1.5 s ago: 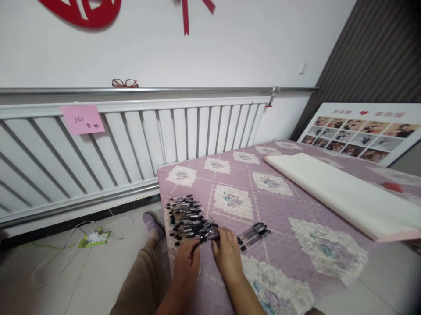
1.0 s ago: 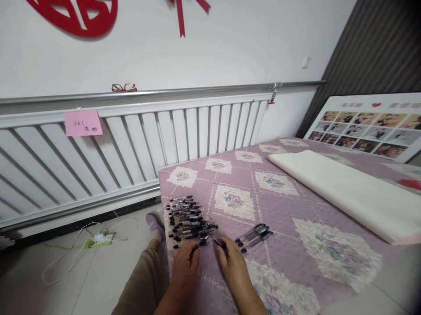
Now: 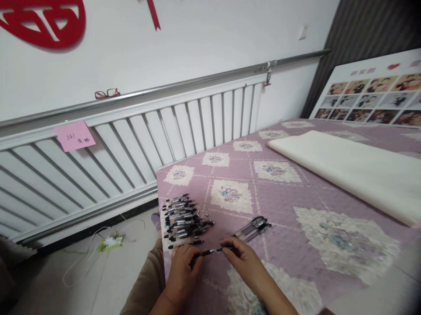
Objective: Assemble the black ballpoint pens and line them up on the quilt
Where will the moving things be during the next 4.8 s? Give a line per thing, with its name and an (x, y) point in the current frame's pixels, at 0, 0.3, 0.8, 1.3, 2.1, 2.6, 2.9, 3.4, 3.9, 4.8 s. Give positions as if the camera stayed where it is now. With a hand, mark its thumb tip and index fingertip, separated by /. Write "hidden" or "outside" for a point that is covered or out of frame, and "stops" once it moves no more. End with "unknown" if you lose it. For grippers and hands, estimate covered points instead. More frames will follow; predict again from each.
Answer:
black ballpoint pen: (201, 254) (201, 254) (201, 255) (203, 257) (218, 260) (256, 246) (257, 248) (255, 243) (259, 244) (255, 242)
clear pen cap with black clip: (227, 248) (227, 248) (221, 252) (216, 255) hidden hidden hidden hidden hidden hidden
left hand: (199, 256)/(202, 256) (199, 256)/(202, 256) (200, 257)/(202, 256) (200, 259)/(204, 256) (199, 265)/(205, 254) (200, 261)/(204, 255) (199, 261)/(203, 255) (199, 260)/(203, 254) (199, 259)/(202, 253) (193, 256)/(198, 246)
right hand: (223, 248)/(219, 245) (224, 247)/(221, 243) (219, 254)/(214, 249) (216, 258)/(210, 256) (230, 258)/(222, 258) (271, 241)/(263, 238) (270, 242)/(260, 239) (270, 240)/(259, 236) (277, 241)/(270, 233) (265, 232)/(259, 225)

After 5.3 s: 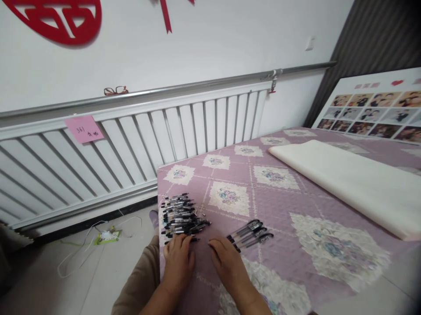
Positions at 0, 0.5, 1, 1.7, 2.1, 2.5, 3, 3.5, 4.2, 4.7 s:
left hand: (189, 251)/(193, 237) (192, 249)/(193, 236) (192, 249)/(192, 236) (194, 251)/(200, 241) (196, 252)/(197, 237) (202, 248)/(199, 233) (200, 250)/(200, 236) (202, 252)/(204, 239) (208, 252)/(213, 241) (198, 256)/(205, 248)

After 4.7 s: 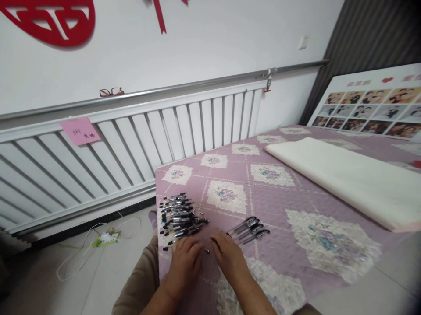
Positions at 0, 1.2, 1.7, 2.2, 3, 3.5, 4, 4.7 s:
left hand: (197, 254)/(203, 246) (189, 256)/(193, 252) stops
right hand: (215, 242)/(209, 239) (211, 244)/(208, 244) (206, 251)/(202, 250) (205, 255)/(199, 253) (205, 255)/(199, 253) (204, 255)/(198, 254) (203, 255)/(201, 257) (202, 254)/(201, 258)

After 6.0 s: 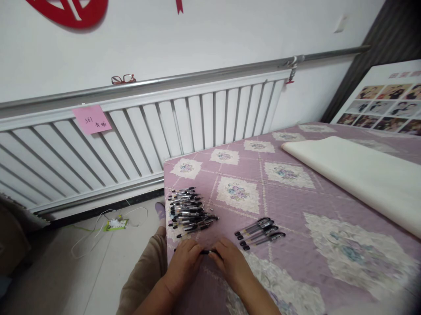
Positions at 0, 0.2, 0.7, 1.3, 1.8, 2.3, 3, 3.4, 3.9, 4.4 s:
black ballpoint pen: (194, 251) (195, 251) (197, 249) (200, 249) (198, 247) (195, 242) (193, 241) (194, 241) (196, 245) (202, 251)
clear pen cap with black clip: hidden hidden hidden hidden hidden hidden (217, 233) (219, 237) (224, 244) (216, 252)
small silver pen tip: (210, 252) (212, 252) (215, 249) (216, 249) (215, 243) (208, 237) (208, 236) (209, 238) (212, 242) hidden
left hand: (201, 253)/(204, 252) (201, 253)/(205, 251) (200, 251)/(204, 244) (197, 250)/(201, 250) (197, 248)/(201, 246) (193, 244)/(198, 243) (194, 244)/(197, 243) (194, 244)/(198, 243) (196, 248)/(200, 246) (201, 253)/(203, 252)
right hand: (212, 253)/(211, 256) (212, 253)/(210, 252) (215, 250)/(214, 252) (215, 251)/(215, 252) (225, 230)/(221, 225) (215, 232)/(211, 222) (219, 236)/(216, 231) (220, 239)/(217, 234) (223, 244)/(218, 239) (218, 253)/(211, 250)

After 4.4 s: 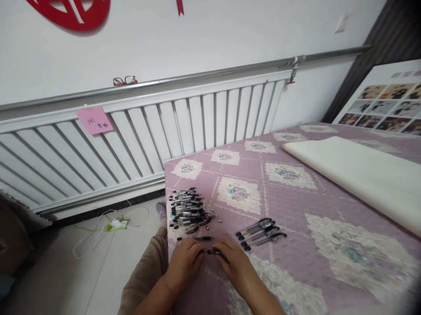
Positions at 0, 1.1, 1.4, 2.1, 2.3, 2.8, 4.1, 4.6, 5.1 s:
black ballpoint pen: (203, 251) (236, 252) (270, 253) (268, 252) (268, 251) (265, 248) (270, 249) stops
left hand: (202, 253)/(204, 252) (201, 255)/(205, 250) (201, 254)/(205, 251) (201, 253)/(204, 252) (201, 253)/(204, 251) (200, 252)/(203, 250) (199, 248)/(203, 243) stops
right hand: (218, 254)/(211, 250) (252, 252)/(241, 247) (287, 254)/(275, 244) (281, 250)/(279, 237) (279, 254)/(285, 235) (274, 250)/(281, 234) (222, 232)/(217, 230) (223, 234)/(217, 231) (224, 237)/(217, 233)

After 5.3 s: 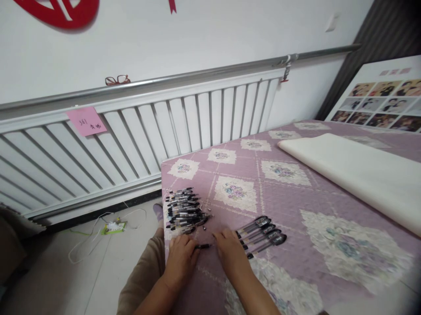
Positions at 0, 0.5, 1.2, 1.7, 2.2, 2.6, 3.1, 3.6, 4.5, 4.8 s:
small silver pen tip: (218, 236) (219, 239) (212, 246) (210, 248) stops
right hand: (219, 239)/(212, 238) (219, 240)/(217, 233) (213, 245)/(211, 243) (213, 248)/(209, 247) (211, 252)/(207, 248) (209, 250)/(208, 253) (209, 250)/(210, 255) (210, 251)/(207, 248) stops

